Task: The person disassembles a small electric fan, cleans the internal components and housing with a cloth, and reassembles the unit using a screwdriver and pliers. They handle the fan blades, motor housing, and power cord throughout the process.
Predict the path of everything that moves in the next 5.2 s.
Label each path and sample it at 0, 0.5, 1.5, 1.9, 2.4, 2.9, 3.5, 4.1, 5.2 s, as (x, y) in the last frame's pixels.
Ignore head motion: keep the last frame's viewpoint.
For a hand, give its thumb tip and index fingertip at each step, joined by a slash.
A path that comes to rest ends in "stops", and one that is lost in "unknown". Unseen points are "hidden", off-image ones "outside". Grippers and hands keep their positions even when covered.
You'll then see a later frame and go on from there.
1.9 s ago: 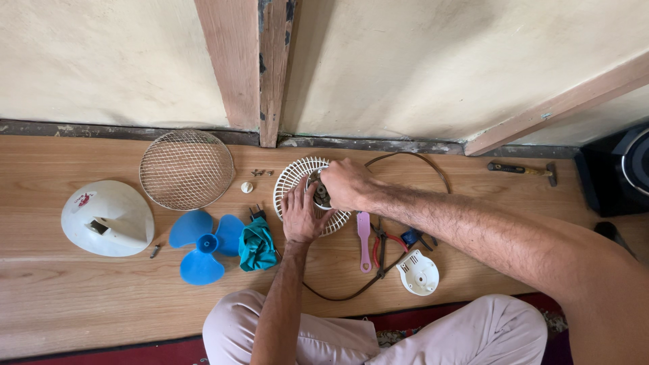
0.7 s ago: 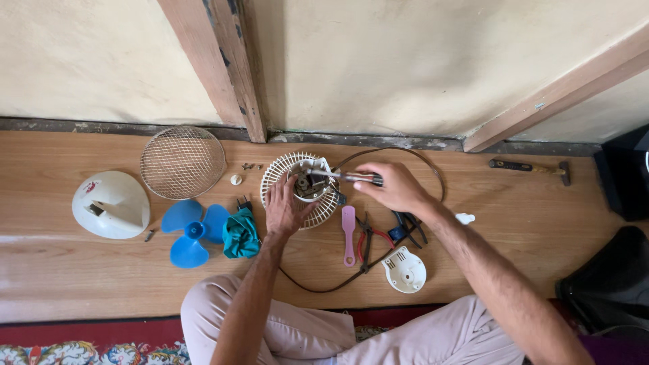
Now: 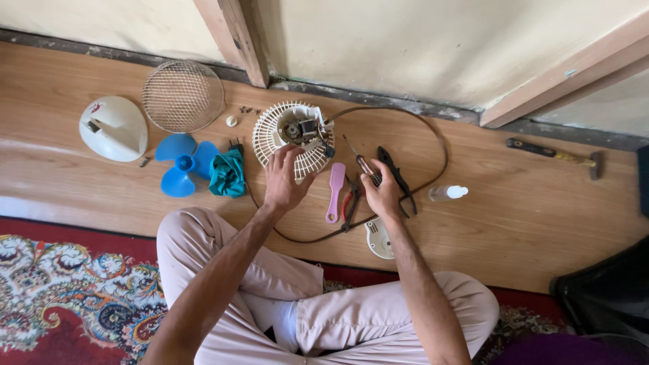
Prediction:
screwdriver with patterned handle: (363, 164) (347, 164) (347, 159) (352, 162) (355, 169) stops
brown power cord: (442, 144) (442, 144) (442, 144) (442, 144) (443, 135) (445, 137) (449, 151) (447, 150) (430, 137)
left hand: (314, 174)/(301, 149) (334, 191)/(326, 178) (324, 158)/(332, 144) (323, 153)/(331, 137) (301, 126)/(302, 106) (297, 131)/(302, 108) (312, 119)/(305, 103) (312, 119)/(307, 106) (314, 151)/(312, 118)
right hand: (364, 175)/(373, 161) (350, 179)/(354, 164) (353, 181)/(352, 161) (350, 173)/(351, 153) (340, 126)/(338, 110) (332, 130)/(334, 121) (334, 126)/(334, 124) (331, 123)/(330, 123) (398, 216)/(396, 210)

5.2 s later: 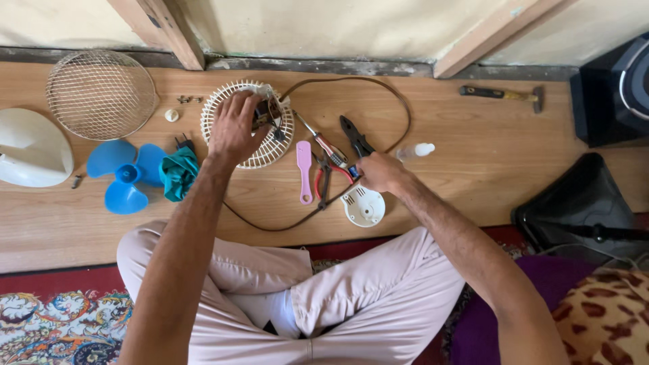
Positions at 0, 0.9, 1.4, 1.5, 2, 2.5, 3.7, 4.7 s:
fan motor with white rear grille: (248, 124) (226, 123) stops
white plastic motor cover: (363, 205) (331, 169) (253, 169) (237, 168) (143, 168) (92, 158) outside outside
teal cloth: (180, 173) (180, 173) (180, 173) (180, 173) (175, 180) (171, 187) outside outside
left hand: (269, 130)/(259, 96) (328, 185)/(311, 162) (245, 158)/(254, 152) (234, 159)/(239, 149) (101, 163)/(150, 141) (66, 171)/(98, 143) outside outside
right hand: (365, 182)/(362, 176) (350, 165)/(351, 159) (276, 171)/(270, 169) (266, 169)/(261, 166) (187, 158)/(193, 151) (166, 178)/(163, 160) outside outside

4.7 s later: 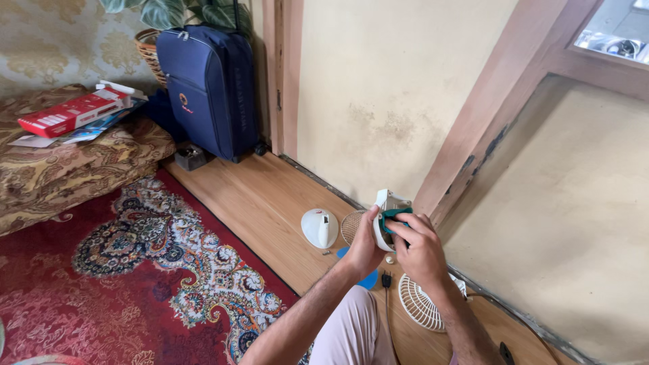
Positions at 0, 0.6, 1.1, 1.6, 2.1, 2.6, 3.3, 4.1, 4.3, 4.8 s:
white plastic motor cover: (383, 221) (434, 230) (447, 238) (430, 234) (447, 237) (450, 242) (449, 253) (455, 255) (455, 256) (448, 256)
teal cloth: (396, 218) (447, 234) (462, 236) (438, 242) (450, 249) (448, 258) (451, 265) (450, 280) (449, 281) (448, 286)
left hand: (372, 208)/(402, 214) (431, 225)/(437, 209) (447, 233)/(446, 213) (427, 225)/(427, 209) (447, 231)/(449, 221) (447, 236)/(449, 224) (448, 254)/(448, 239) (463, 269)/(450, 232) (463, 276)/(452, 235) (460, 278)/(450, 235)
right hand: (395, 232)/(387, 220) (440, 237)/(443, 218) (456, 233)/(457, 219) (440, 242)/(441, 229) (456, 246)/(455, 227) (457, 258)/(456, 243) (457, 253)/(456, 243) (463, 256)/(452, 252) (461, 257)/(451, 255) (462, 259)/(455, 257)

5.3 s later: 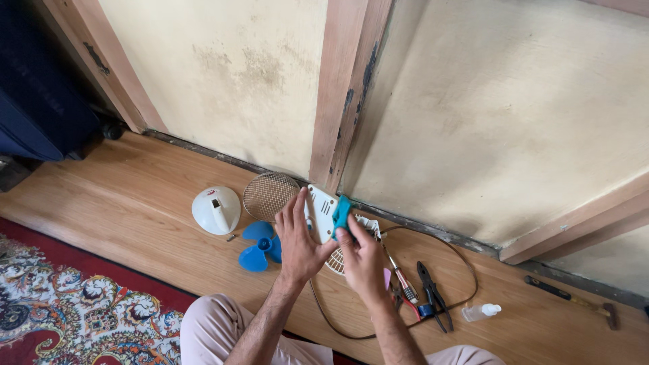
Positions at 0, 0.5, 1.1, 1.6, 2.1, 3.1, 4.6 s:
white plastic motor cover: (322, 215) (326, 229) (340, 271) (336, 265) (328, 256) (327, 265) (327, 266)
teal cloth: (342, 215) (346, 224) (337, 234) (348, 236) (343, 240) (351, 263) (334, 241)
left hand: (345, 235)/(300, 190) (340, 253)/(312, 202) (340, 295)/(342, 252) (336, 291)/(333, 247) (336, 281)/(316, 235) (332, 295)/(315, 236) (334, 289)/(328, 241)
right hand: (339, 231)/(342, 211) (346, 223)/(345, 215) (338, 219)/(335, 228) (358, 217)/(344, 228) (349, 233)/(336, 232) (343, 253)/(332, 254) (328, 246)/(330, 230)

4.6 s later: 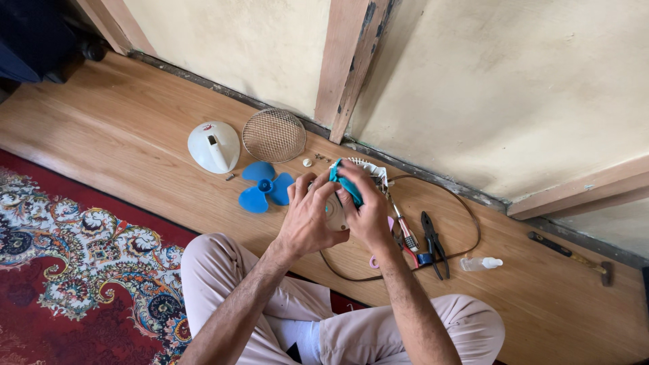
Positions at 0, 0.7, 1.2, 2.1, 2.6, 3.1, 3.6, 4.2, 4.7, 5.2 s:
white plastic motor cover: (336, 208) (341, 216) (319, 205) (344, 205) (336, 184) (350, 197) (346, 183) (334, 175) (346, 190) (346, 206)
teal cloth: (346, 182) (357, 176) (328, 182) (364, 182) (345, 191) (341, 181) (356, 180) (365, 199) (363, 180) (367, 232)
left hand: (341, 231)/(339, 181) (323, 187)/(342, 192) (309, 184)/(334, 180) (328, 193)/(343, 182) (321, 194)/(340, 181) (381, 254)/(359, 188) (357, 238)/(346, 178) (302, 173)/(316, 164) (342, 192)/(344, 182) (358, 208)/(350, 190)
right hand: (339, 187)/(342, 170) (364, 171)/(356, 171) (325, 207)/(329, 181) (366, 187)/(371, 163) (341, 211)/(340, 183) (376, 175)/(367, 171) (362, 205)/(366, 166) (380, 192)/(375, 189) (382, 176)/(377, 151) (351, 163)/(351, 181)

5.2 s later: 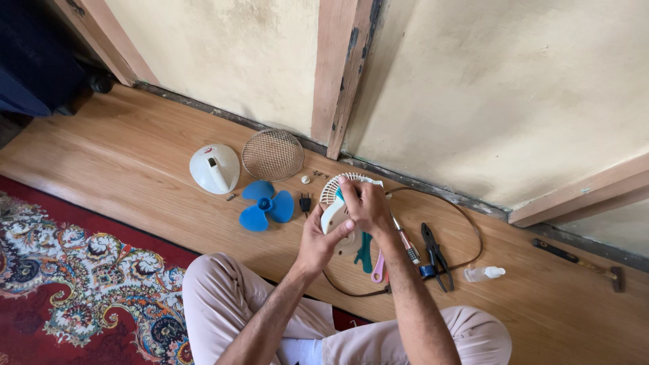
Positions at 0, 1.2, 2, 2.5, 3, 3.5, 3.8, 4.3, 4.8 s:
white plastic motor cover: (340, 221) (339, 195) (322, 198) (320, 199) (327, 188) (330, 220) (331, 218) (324, 216) (323, 200)
teal cloth: (362, 246) (356, 233) (333, 229) (328, 189) (327, 206) (335, 187) (336, 190) (333, 188) (325, 204)
left hand: (352, 222)/(344, 205) (355, 197)/(327, 181) (301, 175)/(335, 183) (313, 181)/(331, 171) (300, 173)/(334, 161) (312, 174)/(347, 181) (313, 181)/(345, 185) (309, 183)/(341, 170) (298, 177)/(327, 163)
right hand: (342, 179)/(344, 196) (366, 181)/(347, 187) (334, 217)/(335, 201) (330, 204)/(330, 187) (338, 223)/(329, 213) (341, 204)/(336, 190) (343, 208)/(339, 196) (330, 205)/(327, 194) (333, 221)/(326, 218)

